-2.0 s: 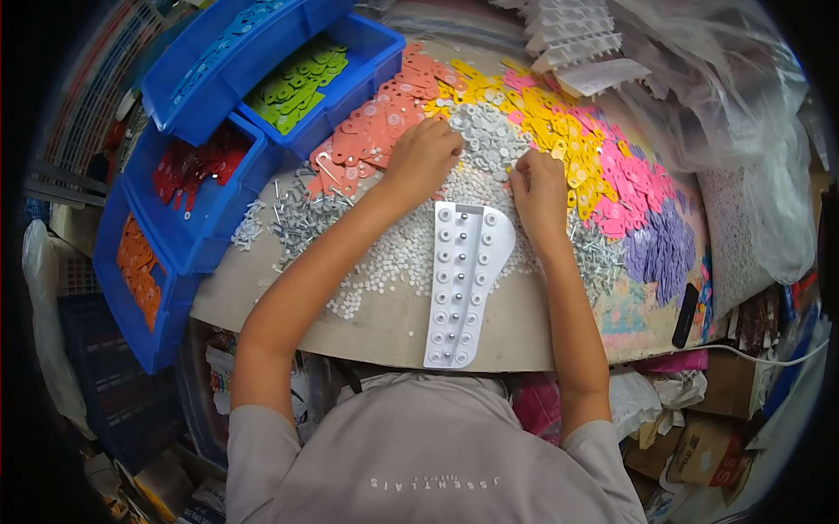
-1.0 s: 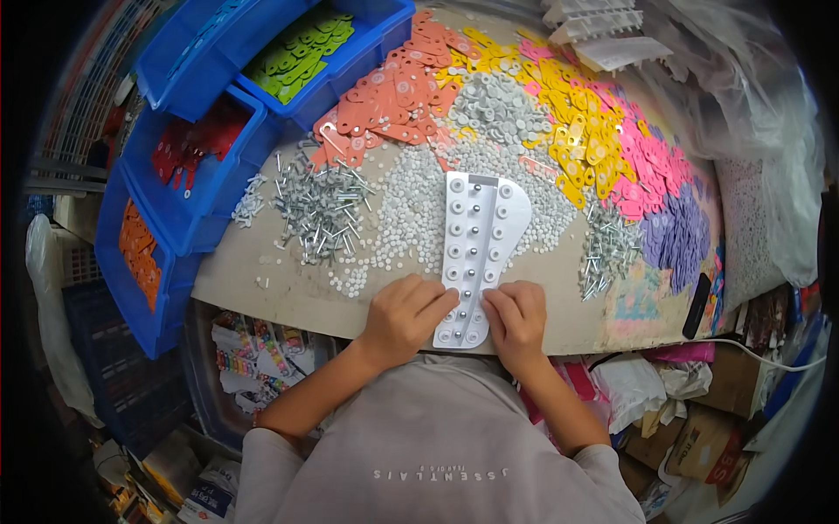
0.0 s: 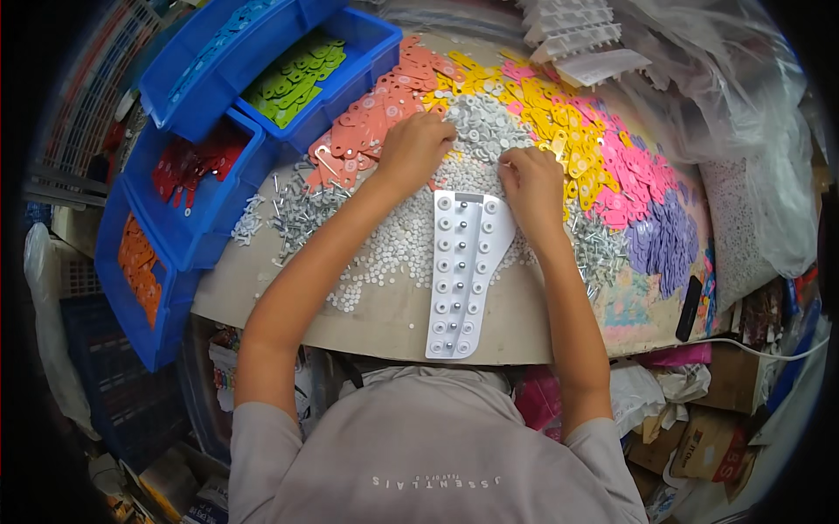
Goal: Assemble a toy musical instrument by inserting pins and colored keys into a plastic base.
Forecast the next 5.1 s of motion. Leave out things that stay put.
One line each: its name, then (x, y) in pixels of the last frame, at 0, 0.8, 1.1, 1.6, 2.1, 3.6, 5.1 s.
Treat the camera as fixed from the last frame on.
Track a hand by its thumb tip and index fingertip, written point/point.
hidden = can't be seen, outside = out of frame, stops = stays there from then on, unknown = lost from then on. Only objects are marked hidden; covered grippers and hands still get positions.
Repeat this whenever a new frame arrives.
left hand: (447, 143)/(447, 138) (441, 335)/(443, 327) (438, 333)/(438, 324) (437, 331)/(438, 325) (451, 184)/(453, 179) (432, 354)/(436, 347) (416, 313)/(415, 285)
right hand: (506, 168)/(509, 164) (479, 331)/(478, 326) (471, 335)/(473, 329) (473, 341)/(467, 327) (518, 272)/(520, 266) (488, 339)/(484, 331) (218, 191)/(218, 182)

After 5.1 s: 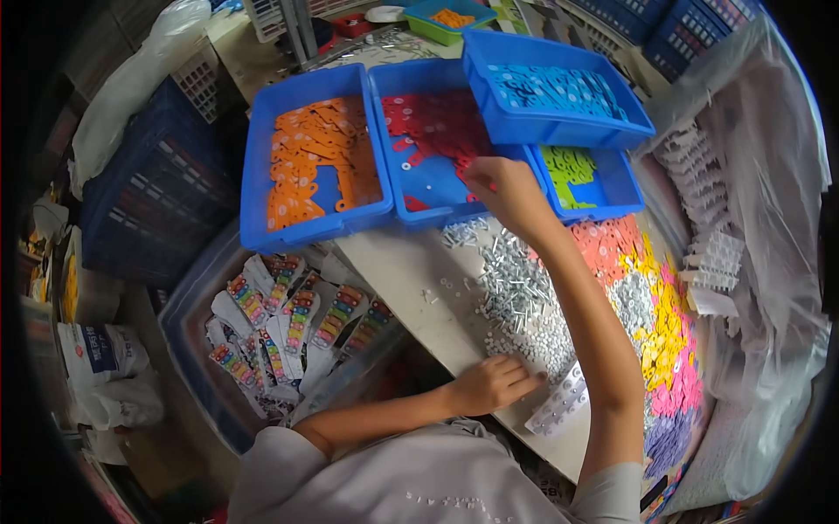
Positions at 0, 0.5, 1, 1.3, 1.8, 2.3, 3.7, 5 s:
red xylophone key: hidden hidden hidden hidden (496, 275) (624, 393) (590, 352) (591, 353)
orange xylophone key: hidden hidden hidden hidden hidden (323, 139) (609, 340) hidden
left hand: (520, 390)/(543, 372) (475, 373)/(496, 358) (356, 194)/(346, 186) (358, 205)/(345, 202) (353, 191)/(342, 198) (326, 137)/(324, 141) (593, 327)/(590, 323) (490, 102)/(489, 96)
right hand: (469, 191)/(470, 183) (426, 195)/(420, 190) (427, 188)/(424, 184) (438, 173)/(436, 168) (499, 270)/(489, 259) (627, 387)/(639, 364) (585, 350)/(614, 336) (562, 194)/(569, 184)

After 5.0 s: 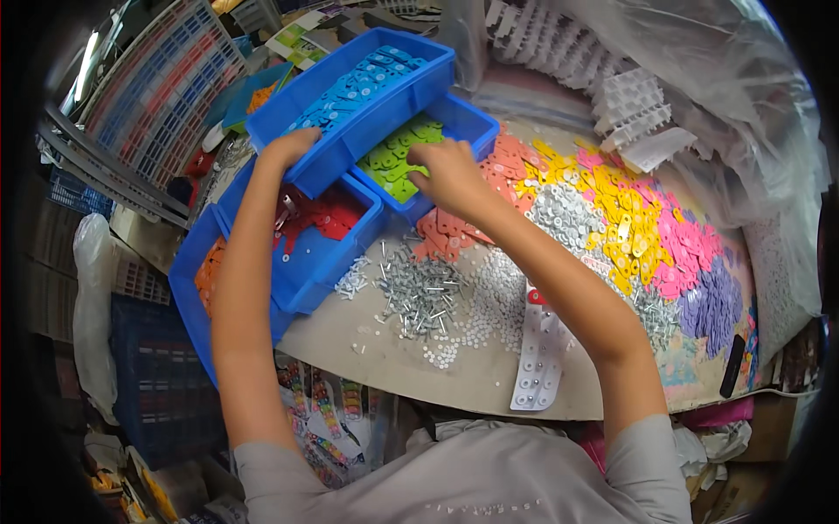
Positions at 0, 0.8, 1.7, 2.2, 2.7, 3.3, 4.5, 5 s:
blue xylophone key: hidden (302, 110) (294, 95) (494, 259) (528, 297) (550, 315) stops
green xylophone key: hidden hidden (464, 184) (598, 301) (540, 331) stops
salmon xylophone key: hidden hidden hidden hidden hidden hidden (493, 249) (535, 330)
left hand: (319, 148)/(320, 142) (307, 114)/(314, 102) (290, 94)/(302, 99) (477, 261)/(488, 247) (505, 299)/(505, 297) (535, 313)/(530, 309) (494, 247)/(500, 238) (523, 329)/(523, 327)
right hand: (414, 180)/(416, 165) (409, 205)/(418, 179) (473, 182)/(451, 172) (601, 306)/(604, 302) (550, 329)/(558, 324) (542, 329)/(576, 297) (621, 289)/(625, 280) (625, 298)/(623, 296)

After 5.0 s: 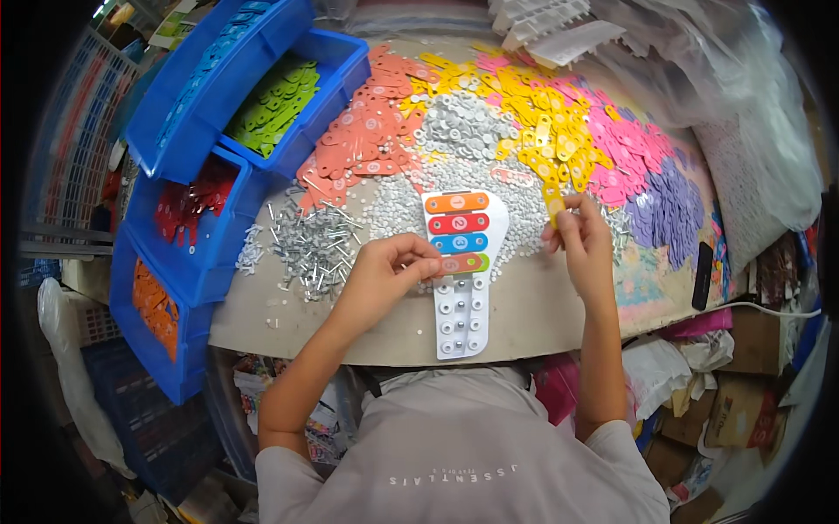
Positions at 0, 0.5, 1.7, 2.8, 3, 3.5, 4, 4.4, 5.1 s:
salmon xylophone key: (452, 265) (466, 282) stops
yellow xylophone key: (554, 206) (555, 260) (462, 308) stops
pink xylophone key: hidden hidden hidden (614, 175) (517, 285) (462, 328) stops
left hand: (436, 266)/(437, 263) (456, 283)/(446, 283) (447, 305)/(431, 274) (421, 304)/(415, 285) (427, 310)/(419, 290) (449, 323)/(428, 286) (443, 326)/(432, 293) (441, 322)/(431, 293) (435, 321)/(428, 299)
right hand: (560, 212)/(557, 210) (557, 271)/(560, 250) (478, 303)/(490, 302) (610, 182)/(612, 175) (536, 268)/(537, 260) (482, 321)/(493, 322) (479, 327)/(490, 327) (479, 324)/(488, 324) (657, 208)/(665, 209)

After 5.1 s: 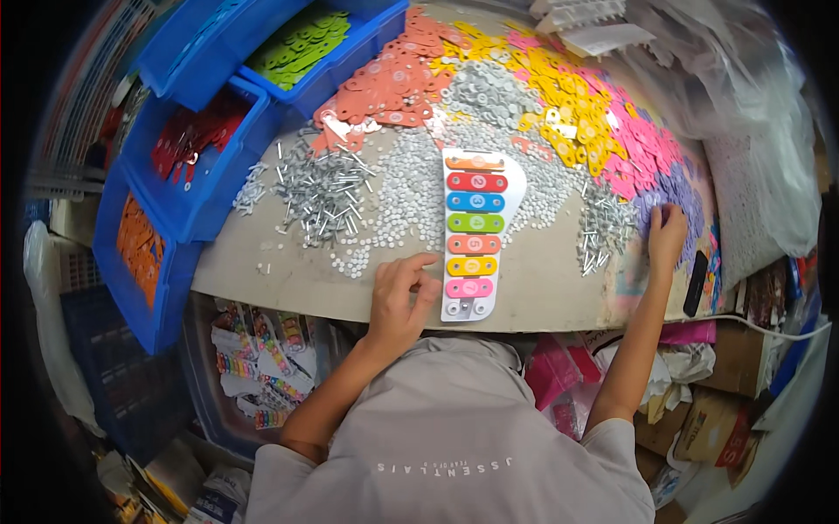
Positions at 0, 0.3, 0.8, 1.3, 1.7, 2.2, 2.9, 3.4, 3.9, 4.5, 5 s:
purple xylophone key: hidden hidden (658, 207) (554, 256) (465, 312) stops
small white pin: hidden hidden hidden hidden hidden hidden hidden hidden (299, 209) (387, 197) (442, 159)
small white pin: hidden hidden hidden hidden hidden hidden hidden hidden hidden (635, 219) (511, 154)
left hand: (435, 283)/(431, 258) (433, 281)/(431, 261) (430, 279)/(428, 262) (431, 286)/(426, 260) (450, 302)/(442, 266) (458, 306)/(448, 269) (265, 203)/(252, 183) (257, 205)/(256, 200) (285, 208)/(285, 212) (375, 218)/(379, 198) (435, 164)/(442, 161)
right hand: (659, 205)/(666, 208) (658, 204)/(663, 207) (652, 203)/(658, 200) (573, 252)/(567, 253) (483, 309)/(490, 304) (490, 305)/(505, 299) (509, 287)/(514, 292) (578, 254)/(578, 256) (619, 239)/(623, 236) (624, 227)/(626, 229) (519, 162)/(521, 156)

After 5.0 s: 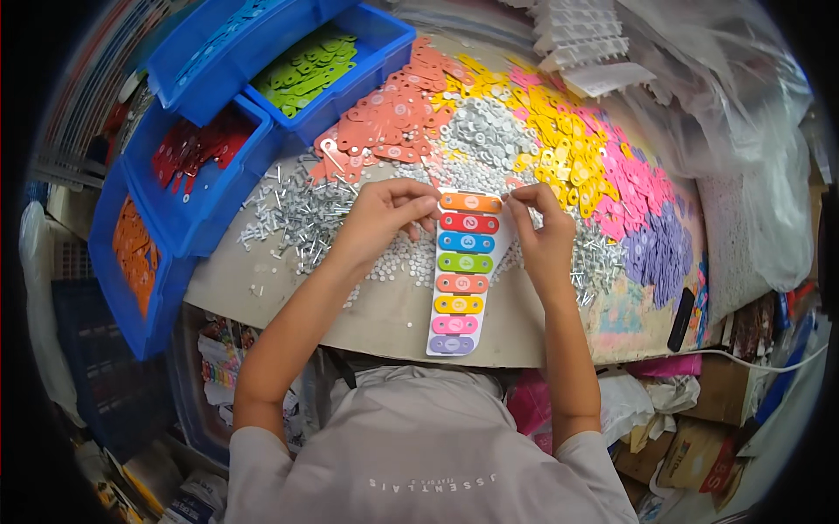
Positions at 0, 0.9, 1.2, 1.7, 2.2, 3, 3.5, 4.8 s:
small white pin: (506, 199) (490, 204) stops
small white pin: hidden hidden hidden hidden hidden hidden (390, 221) (458, 223)
small white pin: hidden hidden hidden hidden hidden (560, 262) (494, 225) (497, 226)
left hand: (432, 202)/(438, 198) (455, 195)/(440, 196) (454, 202)/(440, 203) (403, 249)/(400, 238) (340, 282)/(342, 278) (277, 224)/(271, 227) (377, 219)/(375, 215) (463, 225)/(446, 214)
right hand: (513, 204)/(516, 198) (493, 200)/(501, 213) (483, 205)/(501, 219) (593, 241)/(596, 240) (608, 284)/(611, 283) (561, 263)/(561, 268) (499, 224)/(501, 226) (493, 225)/(510, 217)

